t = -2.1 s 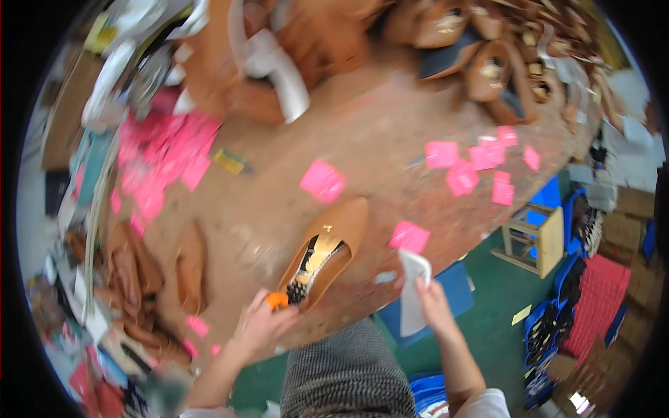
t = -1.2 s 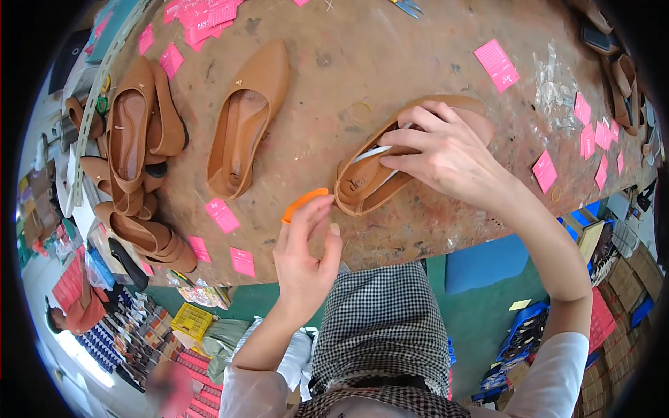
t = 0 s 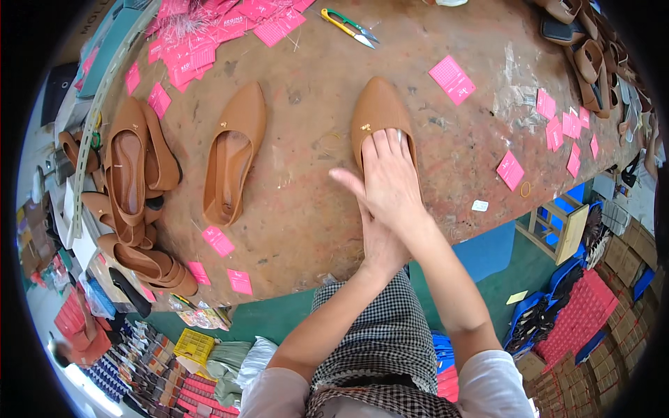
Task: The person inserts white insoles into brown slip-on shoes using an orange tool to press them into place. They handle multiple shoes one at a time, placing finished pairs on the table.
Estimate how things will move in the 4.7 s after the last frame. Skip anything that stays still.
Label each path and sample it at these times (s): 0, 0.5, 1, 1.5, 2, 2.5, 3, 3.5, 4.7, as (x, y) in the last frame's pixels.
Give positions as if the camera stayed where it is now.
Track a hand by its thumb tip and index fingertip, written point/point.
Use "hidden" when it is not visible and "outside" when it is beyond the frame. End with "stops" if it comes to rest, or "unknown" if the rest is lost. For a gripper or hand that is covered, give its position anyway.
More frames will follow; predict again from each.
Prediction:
brown slip-on shoe: (384, 141) (384, 139) (373, 164) (366, 202) (239, 148) (232, 156) stops
brown slip-on shoe: (589, 60) (589, 60) (589, 60) (589, 60) (589, 60) (589, 60) (593, 61) (415, 159) (417, 165)
brown and white insole: (385, 146) (385, 141) (365, 170) (360, 205) (227, 171) hidden hidden hidden (226, 174)
brown and white insole: hidden hidden hidden hidden outside (549, 36) (641, 204) (608, 181) (415, 166)
left hand: (424, 219)/(407, 185) (431, 219)/(411, 180) (351, 232)/(358, 209) (309, 218)/(320, 198) (239, 209)/(222, 214) (488, 4)/outside (581, 88)/(578, 72) (426, 150)/(395, 138) (402, 228)/(393, 208)
right hand: (339, 186)/(372, 132) (335, 165)/(372, 138) (347, 220)/(367, 175) (321, 251)/(310, 214) (469, 172)/(466, 147) (551, 90)/(539, 48) (608, 196)/(606, 191) (560, 191)/(555, 134) (428, 177)/(407, 170)

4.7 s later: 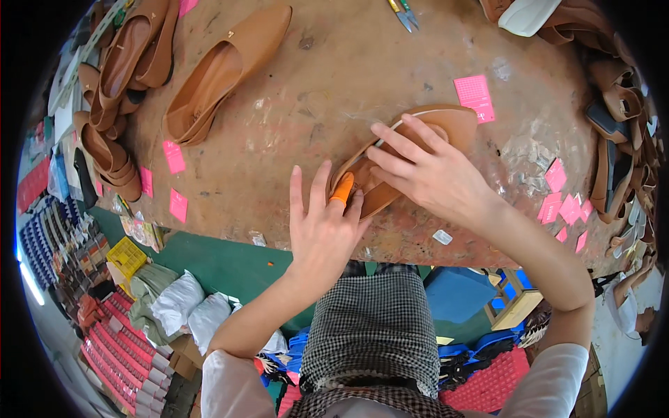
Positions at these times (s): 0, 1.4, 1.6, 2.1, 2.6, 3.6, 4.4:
brown slip-on shoe: (402, 162) (411, 131) (407, 124) (390, 180) (231, 61) (225, 57) (225, 57)
brown slip-on shoe: (604, 176) (604, 176) (604, 176) (604, 176) (604, 176) (621, 186) (384, 184)
brown and white insole: (399, 159) (423, 146) (412, 155) (382, 179) (211, 71) hidden (207, 70)
brown and white insole: hidden hidden hidden (530, 5) (521, 12) (538, 297) (376, 282)
left hand: (357, 220)/(357, 196) (421, 213)/(407, 170) (410, 209)/(412, 172) (327, 195)/(337, 165) (201, 123)/(188, 108) (613, 201)/(628, 207) (355, 267)/(363, 266)
right hand: (408, 182)/(390, 164) (357, 127)/(395, 117) (358, 131)/(392, 122) (328, 221)/(319, 184) (535, 38)/(522, 15) (546, 292)/(549, 267) (389, 276)/(359, 227)

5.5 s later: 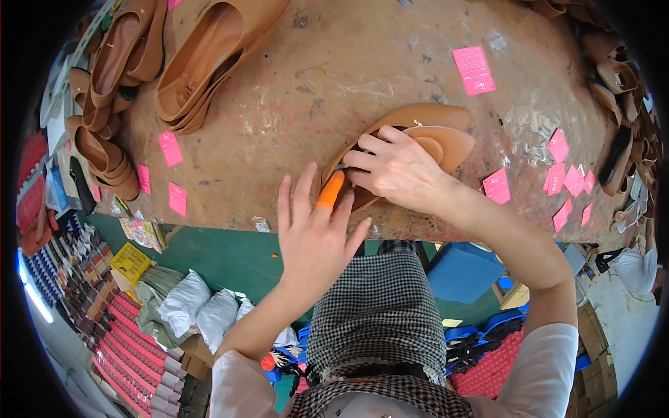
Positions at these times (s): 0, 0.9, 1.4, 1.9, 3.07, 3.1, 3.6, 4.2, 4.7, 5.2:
brown slip-on shoe: (193, 123) (193, 123) (193, 123) (193, 123) hidden hidden (112, 176) (106, 182) stops
brown slip-on shoe: (190, 116) (190, 116) (190, 116) (190, 116) hidden hidden (124, 168) (119, 173) stops
brown slip-on shoe: (214, 47) (214, 47) (214, 47) (214, 47) hidden hidden (141, 157) (130, 166) stops
brown slip-on shoe: (395, 155) (402, 143) (415, 132) (409, 130) (243, 44) (247, 55) (163, 142) (149, 158) stops
brown slip-on shoe: (605, 100) (605, 100) (605, 100) (605, 100) (605, 100) (605, 100) (605, 100) (605, 100) (605, 100) (553, 108)
brown and white insole: (410, 155) (401, 137) (418, 138) (410, 136) (250, 47) (258, 54) hidden hidden hidden hidden
brown and white insole: hidden hidden hidden hidden hidden hidden hidden outside (594, 173) (597, 259)
left hand: (352, 218)/(344, 198) (394, 231)/(395, 201) (426, 210)/(424, 174) (432, 210)/(422, 173) (190, 83)/(199, 73) (204, 79)/(210, 71) (159, 197)/(118, 193) (315, 85)/(286, 20) (601, 133)/(621, 123) (554, 135)/(556, 132)
right hand: (367, 182)/(364, 176) (418, 171)/(401, 153) (371, 175)/(402, 134) (352, 166)/(400, 127) (239, 114)/(225, 116) (244, 126)/(229, 127) (323, 187)/(300, 171) outside (580, 213)/(588, 205) (614, 278)/(607, 266)

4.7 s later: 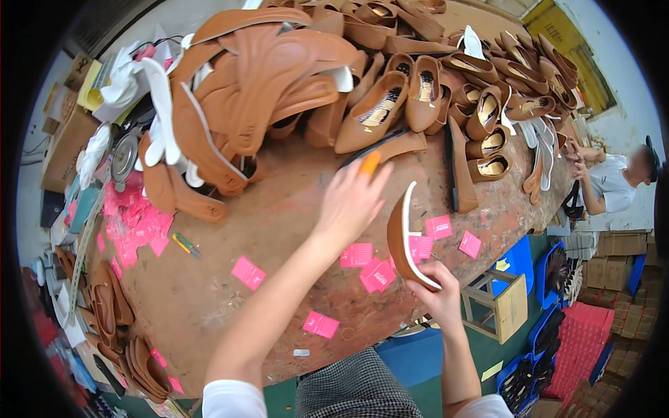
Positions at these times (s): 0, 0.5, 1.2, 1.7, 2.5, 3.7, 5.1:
brown slip-on shoe: (389, 147) (281, 268) (225, 326) (228, 326) (235, 312) (242, 331) (152, 349)
brown slip-on shoe: (326, 120) (326, 120) (326, 120) (326, 120) (326, 120) (326, 120) (222, 293)
brown and white insole: (402, 238) (457, 306) (268, 378) (236, 326) (236, 311) (246, 334) (153, 358)
left hand: (381, 200)/(389, 166) (302, 278)/(303, 274) (244, 384)/(257, 384) (226, 372)/(218, 359) (290, 341)/(267, 323) (244, 368)/(233, 354) (226, 329)/(213, 311)
right hand: (409, 285)/(416, 269) (502, 297)/(486, 293) (281, 386)/(250, 378) (237, 333)/(230, 331) (226, 299)/(214, 291) (255, 375)/(247, 345) (208, 191)/(211, 164)

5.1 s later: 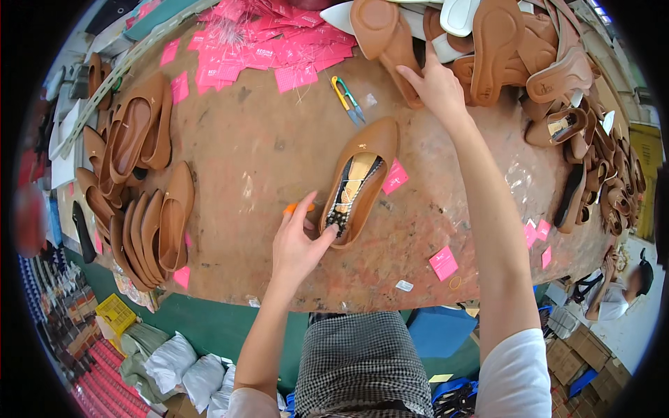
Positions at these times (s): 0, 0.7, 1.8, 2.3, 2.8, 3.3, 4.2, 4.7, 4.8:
brown slip-on shoe: (359, 183) (314, 224) (318, 223) (324, 210) (316, 203) (331, 188) (176, 195) (170, 224) (170, 224)
brown and white insole: (402, 68) (371, 268) (317, 220) (320, 212) (318, 208) (267, 208) (170, 208) (166, 236) (166, 236)
left hand: (326, 228)/(316, 199) (349, 291)/(355, 292) (299, 278)/(295, 273) (364, 262)/(345, 232) (364, 252)/(345, 224) (374, 247)/(361, 221) (255, 306)/(216, 295) (315, 381)/(313, 379) (293, 375)/(293, 373)
right hand: (411, 68)/(427, 48) (388, 273)/(422, 218) (338, 235)/(322, 225) (330, 202)/(317, 186) (307, 249)/(315, 218) (298, 203)/(327, 187) (206, 229)/(193, 232) (216, 237)/(196, 221) (243, 210)/(228, 187)

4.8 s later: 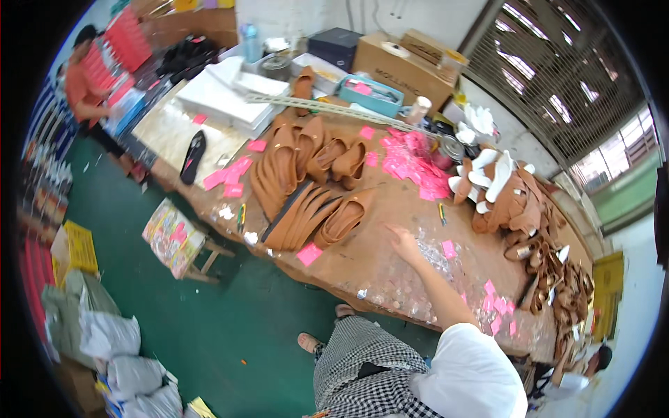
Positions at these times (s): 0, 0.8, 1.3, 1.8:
left hand: (292, 401)/(289, 402) (260, 355)/(258, 352) (250, 344)/(252, 334) (260, 326)/(259, 330)
right hand: (391, 237)/(388, 223) (420, 162)/(430, 158) (425, 165)/(434, 158) (430, 157)/(436, 150)

